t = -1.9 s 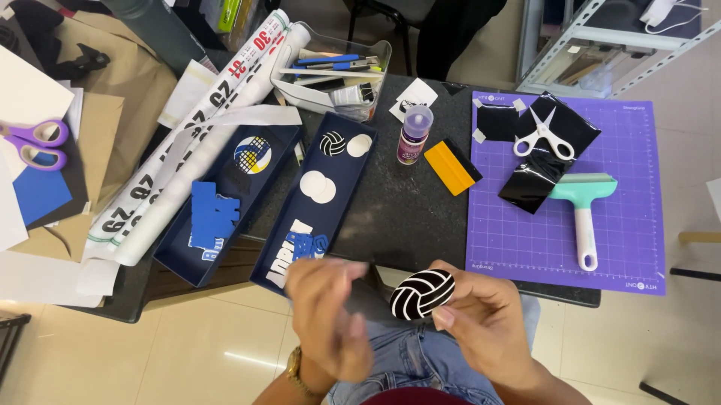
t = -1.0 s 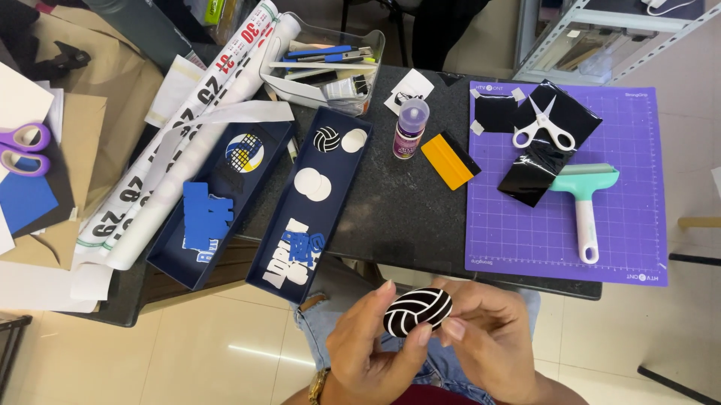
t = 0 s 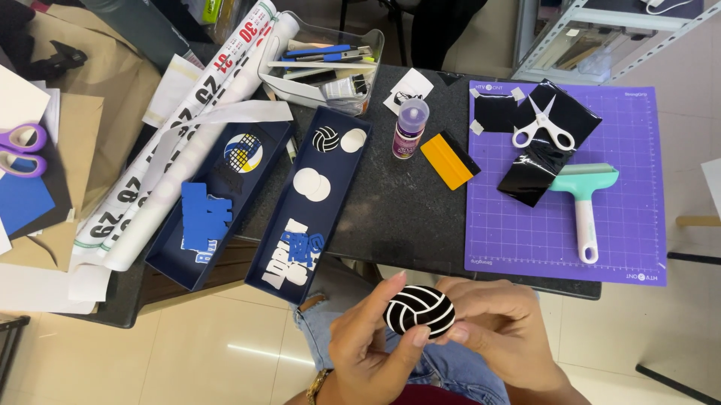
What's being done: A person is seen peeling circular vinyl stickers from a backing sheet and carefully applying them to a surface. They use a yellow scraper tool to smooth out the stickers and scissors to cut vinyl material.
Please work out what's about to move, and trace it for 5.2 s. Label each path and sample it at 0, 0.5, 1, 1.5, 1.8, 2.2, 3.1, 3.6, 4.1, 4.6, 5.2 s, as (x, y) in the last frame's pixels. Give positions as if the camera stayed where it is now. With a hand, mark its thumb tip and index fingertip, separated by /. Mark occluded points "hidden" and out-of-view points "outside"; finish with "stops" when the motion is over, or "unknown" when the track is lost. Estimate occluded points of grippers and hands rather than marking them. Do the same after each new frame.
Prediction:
black and white volleyball disc: (420, 312) (422, 309) (418, 294) (321, 152) (323, 138) (323, 146) stops
plain white disc: (315, 188) (315, 188) (315, 188) (315, 188) (315, 188) (315, 185) (411, 209) stops
white scissors: (542, 123) (542, 123) (542, 123) (542, 123) (542, 123) (542, 123) (542, 123) (541, 124) (707, 217) (714, 299) (676, 278)
large glossy black vinyl sheet: (545, 143) (545, 143) (545, 143) (545, 143) (545, 143) (545, 143) (545, 143) (545, 143) (547, 144) (538, 148) (556, 132)
left hand: (423, 327)/(401, 276) (423, 325)/(405, 272) (420, 310)/(407, 260) (323, 161)/(318, 134) (319, 151)/(314, 123) (308, 201)/(309, 165) (410, 206)/(415, 190) (546, 168)/(518, 161) (570, 123)/(524, 96) (540, 139)/(517, 104) (555, 120)/(547, 97)
right hand: (449, 330)/(433, 325) (469, 297)/(453, 293) (452, 291)/(437, 294) (515, 237)/(503, 234) (520, 237)/(508, 234) (519, 231)/(509, 227) (586, 133)/(604, 125) (529, 128)/(548, 129) (713, 215)/(704, 206) outside/(711, 303) (652, 287)/(661, 265)

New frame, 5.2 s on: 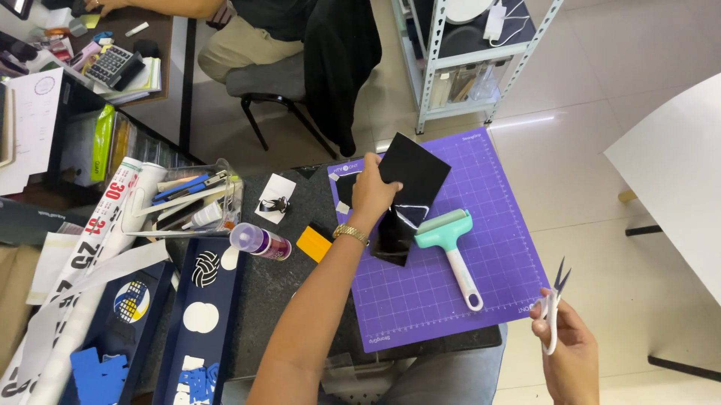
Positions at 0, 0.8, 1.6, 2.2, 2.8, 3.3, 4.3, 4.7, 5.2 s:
white scissors: (552, 306) (373, 369) outside outside outside outside outside outside outside
large glossy black vinyl sheet: (408, 194) (324, 270) (277, 320) (273, 331) (268, 360) (276, 371) (272, 384) (269, 401) (264, 404)
left hand: (399, 186)/(383, 169) (309, 302)/(291, 259) (281, 391)/(236, 316) outside/(227, 338) outside/(218, 352) outside/(238, 358) outside/(232, 369) outside/(263, 383) outside/(282, 385)
right hand: (533, 323)/(540, 293) outside/(371, 371) outside outside outside outside outside outside outside/(354, 404)

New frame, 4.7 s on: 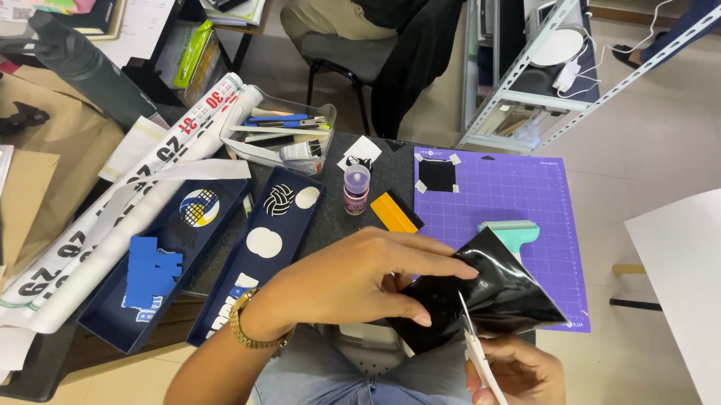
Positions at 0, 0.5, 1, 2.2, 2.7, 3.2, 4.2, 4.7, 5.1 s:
white scissors: (474, 347) (464, 347) (450, 338) (444, 183) stops
large glossy black vinyl sheet: (484, 292) (458, 299) (471, 305) (441, 170) (449, 172) stops
small black vinyl piece: hidden hidden (407, 323) (417, 221) (416, 260) (412, 267) (382, 298) stops
clear transfer tape square: hidden hidden hidden hidden hidden hidden (392, 297) (378, 308) (381, 332)
left hand: (429, 323)/(472, 279) (412, 328)/(469, 290) (407, 332)/(462, 299) (426, 218)/(416, 182) (421, 261)/(398, 218) (366, 274)/(367, 246) (358, 342)/(361, 347) (370, 341)/(366, 313) (363, 327)/(364, 324)
right hand: (474, 396)/(471, 346) (459, 392)/(459, 343) (446, 384)/(450, 337) (456, 193)/(455, 190) (426, 269)/(429, 258) (415, 276)/(424, 261) (388, 304)/(394, 291) (392, 319)/(392, 316) (395, 323)/(396, 329)

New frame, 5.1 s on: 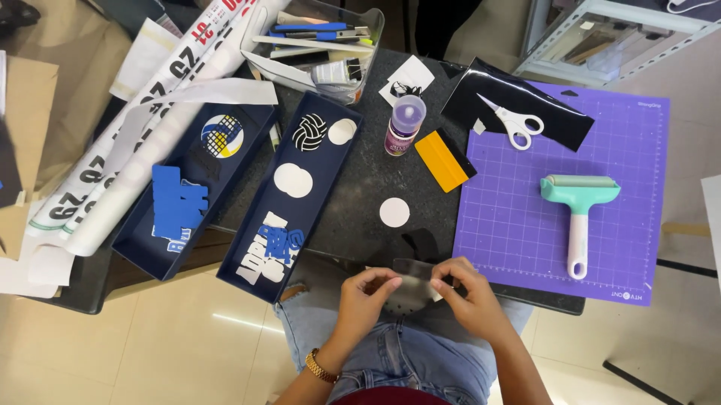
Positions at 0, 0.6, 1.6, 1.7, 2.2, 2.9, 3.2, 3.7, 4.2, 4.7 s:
clear transfer tape square: (413, 279) (413, 246) stops
yellow scraper with black edge: (445, 160) (445, 160) (445, 160) (445, 160) (445, 160) (419, 233) (418, 225) (409, 236) (411, 215) (407, 240)
left hand: (398, 278)/(399, 274) (402, 253)/(390, 235) (428, 261)/(424, 236) (428, 275)/(421, 238) (418, 288)/(413, 248) (415, 292)/(412, 260) (407, 284)/(413, 260) (404, 285)/(411, 262) stops
right hand: (434, 278)/(434, 284) (425, 233)/(438, 242) (426, 236)/(446, 236) (427, 236)/(449, 232) (442, 175)/(466, 159) (428, 243)/(424, 215) (407, 231)/(419, 204) (398, 243)/(405, 214) (401, 223)/(410, 195) (396, 250)/(406, 220)

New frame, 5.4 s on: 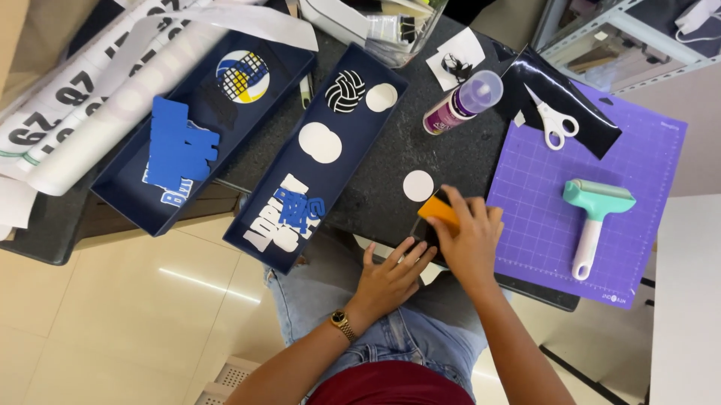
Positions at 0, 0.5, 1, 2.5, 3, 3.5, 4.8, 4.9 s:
yellow scraper with black edge: (442, 210) (436, 230) (465, 230) (452, 205) (448, 213) (437, 228) (457, 225) (454, 222)
left hand: (412, 272)/(435, 250) (412, 269)/(434, 250) (413, 269)/(435, 250) (412, 277)/(437, 253) (398, 262)/(417, 238) (394, 263)/(414, 245) (395, 261)/(420, 239) (395, 263)/(415, 238)
right hand: (428, 221)/(444, 190) (425, 240)/(442, 210) (449, 238)/(478, 205) (439, 213)/(460, 184) (438, 222)/(456, 195) (427, 236)/(442, 208) (447, 232)/(469, 207) (444, 229)/(465, 205)

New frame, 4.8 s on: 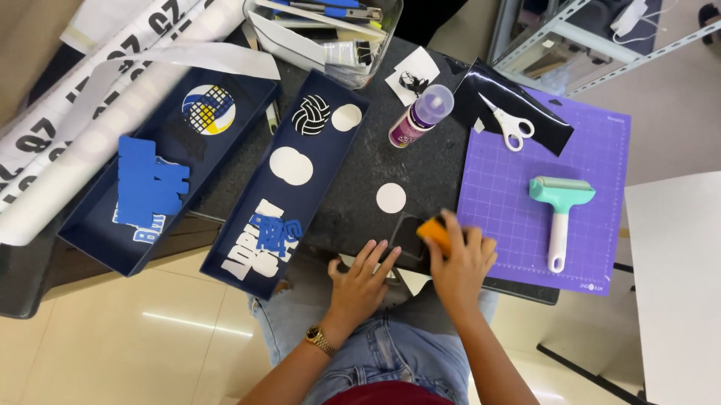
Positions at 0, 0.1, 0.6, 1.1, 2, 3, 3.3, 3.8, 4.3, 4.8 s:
small black vinyl piece: (410, 239) (410, 239) (410, 239) (410, 239) (408, 238) (463, 281) (461, 289) (456, 293) (434, 267) (373, 262)
clear transfer tape square: (409, 239) (409, 239) (409, 239) (409, 239) (408, 238) (463, 282) (459, 290) (456, 293) (433, 269) (373, 265)
yellow scraper with black edge: (435, 233) (431, 230) (433, 202) (507, 221) stops
white backing paper piece: hidden hidden hidden hidden hidden (488, 291) (483, 300) (501, 318) (494, 273) (457, 92)
left hand: (379, 275)/(400, 250) (379, 277)/(395, 250) (380, 280)/(388, 251) (405, 274)/(397, 239) (410, 277)/(401, 242) (445, 279)/(449, 292) (459, 295)/(464, 299) (502, 330)/(494, 333) (423, 274)/(423, 283) (352, 276)/(350, 284)
right hand: (426, 241)/(444, 214) (423, 239)/(439, 212) (429, 208)/(438, 180) (425, 224)/(424, 211) (407, 217)/(409, 218) (497, 291)/(493, 296) (457, 333)/(488, 303) (508, 323)/(497, 320) (529, 274)/(521, 275) (478, 96)/(471, 100)

